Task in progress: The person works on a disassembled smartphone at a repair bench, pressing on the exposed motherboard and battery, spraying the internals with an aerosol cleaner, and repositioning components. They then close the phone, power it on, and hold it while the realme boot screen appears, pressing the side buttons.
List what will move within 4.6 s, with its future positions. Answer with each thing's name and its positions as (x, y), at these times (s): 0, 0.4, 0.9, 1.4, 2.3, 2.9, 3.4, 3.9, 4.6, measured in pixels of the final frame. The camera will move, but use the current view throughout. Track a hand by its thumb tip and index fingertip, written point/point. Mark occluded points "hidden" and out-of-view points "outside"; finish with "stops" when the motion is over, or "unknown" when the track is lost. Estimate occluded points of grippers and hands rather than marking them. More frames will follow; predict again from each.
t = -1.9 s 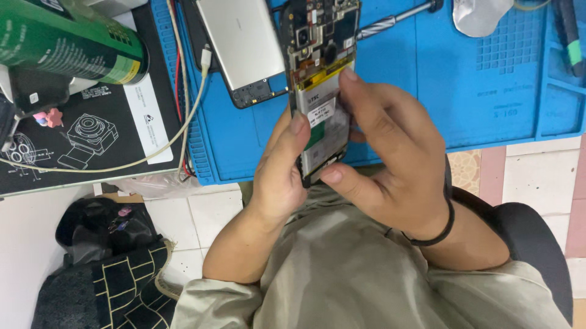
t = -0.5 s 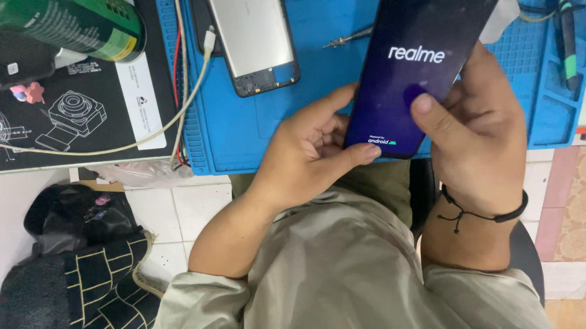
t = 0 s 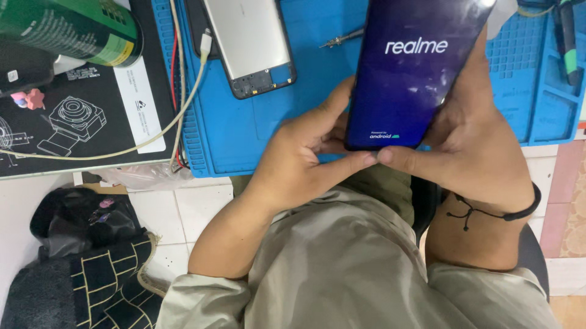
realme smartphone with exposed battery: (414, 55) (417, 55) (392, 32) (383, 31) (387, 52) (384, 56) (392, 43) stops
left hand: (372, 157)/(358, 70) (367, 149)/(353, 71) (356, 128)/(346, 44) (355, 135)/(344, 51) (363, 140)/(365, 68) (355, 144)/(352, 68) (356, 106)/(359, 42) (352, 107)/(358, 68) (352, 113)/(358, 68)
right hand: (383, 154)/(465, 8) (382, 144)/(464, 3) (373, 128)/outside (373, 134)/outside (436, 75)/(389, 34) (430, 82)/(385, 40) (398, 129)/(417, 15) (401, 123)/(403, 24) (402, 102)/(411, 28)

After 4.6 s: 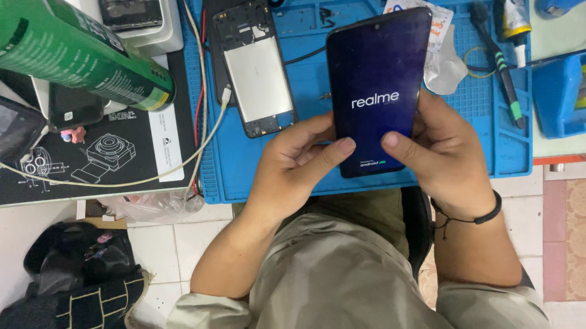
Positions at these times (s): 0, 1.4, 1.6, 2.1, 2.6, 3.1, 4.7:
realme smartphone with exposed battery: (376, 95) (370, 134) (369, 134) (370, 133) (364, 133) (362, 134) (365, 137)
left hand: (345, 149)/(349, 114) (331, 188)/(316, 144) (333, 188)/(315, 144) (333, 189)/(315, 148) (334, 189)/(318, 149) (333, 185)/(317, 146) (344, 170)/(321, 134)
right hand: (386, 140)/(389, 85) (390, 160)/(378, 147) (391, 160)/(376, 146) (343, 200)/(357, 156) (337, 187)/(354, 132) (341, 179)/(349, 132) (361, 89)/(364, 87)

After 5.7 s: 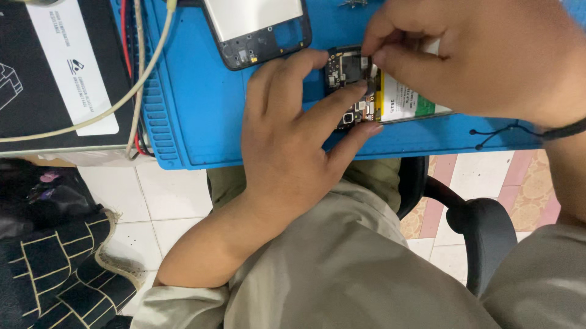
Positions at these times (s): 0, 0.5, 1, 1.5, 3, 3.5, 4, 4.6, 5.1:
realme smartphone with exposed battery: (392, 91) (391, 92) (392, 92) (392, 91) (385, 94) (390, 93) (392, 90) (415, 73) (414, 76)
small metal connector bracket: (374, 71) (371, 70) (370, 67) (373, 72) (374, 58) (368, 60) (373, 65) stops
right hand: (380, 55)/(376, 42) (383, 56)/(380, 46) (383, 60)/(375, 51) (381, 59)/(379, 49) (399, 75)/(377, 60) (394, 72)/(379, 60) (412, 76)/(379, 58) (400, 128)/(376, 110) (396, 129)/(379, 112)

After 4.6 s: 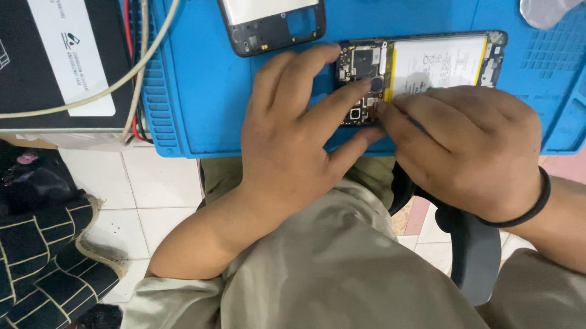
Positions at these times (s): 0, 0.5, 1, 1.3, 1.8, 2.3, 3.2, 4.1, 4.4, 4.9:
realme smartphone with exposed battery: (421, 73) (420, 75) (416, 68) (392, 90) (392, 90) (392, 90) (392, 90) (392, 91) (399, 97) (411, 30)
black phone back frame with silver panel: (272, 15) (272, 15) (272, 15) outside outside (233, 77) (284, 90) (231, 109) (224, 100) (318, 43)
left hand: (374, 130)/(361, 85) (373, 136)/(362, 85) (377, 128)/(363, 87) (275, 71)/(242, 39) (217, 76)/(186, 43) (260, 140)/(224, 8) (292, 203)/(257, 30) (240, 202)/(210, 46) (251, 172)/(213, 36) (369, 140)/outside
right hand: (405, 127)/(383, 108) (400, 129)/(386, 110) (403, 102)/(406, 90) (323, 3)/outside (374, 5)/outside (391, 61)/(394, 36) (559, 106)/(568, 104) (405, 118)/(404, 24) (421, 104)/(416, 57) (411, 74)/(431, 46)

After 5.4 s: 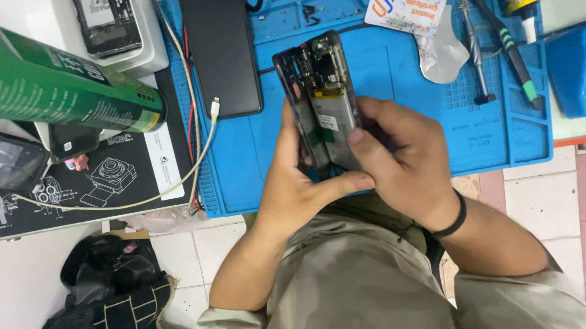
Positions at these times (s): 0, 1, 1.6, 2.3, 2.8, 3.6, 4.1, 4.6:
realme smartphone with exposed battery: (334, 108) (339, 116) (364, 102) (361, 69) (383, 84) (377, 85) (371, 91) (334, 134)
black phone back frame with silver panel: (300, 114) (311, 120) (354, 102) (356, 68) (377, 79) (366, 66) (362, 73) (329, 125)
left hand: (371, 184)/(304, 88) (378, 196)/(289, 93) (399, 196)/(324, 98) (369, 141)/(334, 59) (366, 131)/(355, 75) (337, 122)/(350, 91) (346, 113)/(353, 97) (314, 138)/(315, 122)
right hand: (355, 133)/(353, 107) (360, 154)/(350, 104) (378, 154)/(381, 109) (401, 101)/(393, 68) (403, 76)/(400, 49) (409, 80)/(410, 60) (398, 89)/(402, 71) (362, 139)/(359, 108)

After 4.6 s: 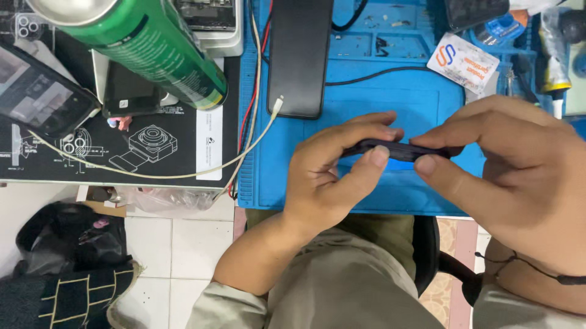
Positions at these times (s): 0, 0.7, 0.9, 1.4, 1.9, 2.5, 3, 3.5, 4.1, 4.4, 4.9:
realme smartphone with exposed battery: (398, 155) (400, 145) (399, 143) (391, 146) (398, 136) (391, 131) (391, 128) (389, 130) (382, 148) (369, 118) (392, 114)
black phone back frame with silver panel: (398, 146) (401, 131) (401, 128) (396, 134) (401, 112) (397, 100) (395, 94) (393, 106) (382, 141) (363, 89) (380, 112)
left hand: (384, 155)/(389, 141) (383, 142)/(385, 123) (397, 151)/(392, 126) (400, 145)/(393, 132) (393, 125)/(389, 109) (383, 111)/(379, 98) (379, 104)/(375, 92) (375, 118)/(371, 104) (368, 149)/(365, 134) (346, 105)/(338, 92) (385, 182)/(377, 87)
right hand: (425, 165)/(429, 138) (430, 149)/(434, 124) (434, 144)/(433, 119) (428, 151)/(434, 130) (452, 135)/(452, 105) (432, 123)/(445, 107) (418, 130)/(446, 99) (415, 136)/(452, 95) (405, 160)/(441, 140) (376, 155)/(429, 104) (355, 191)/(391, 103)

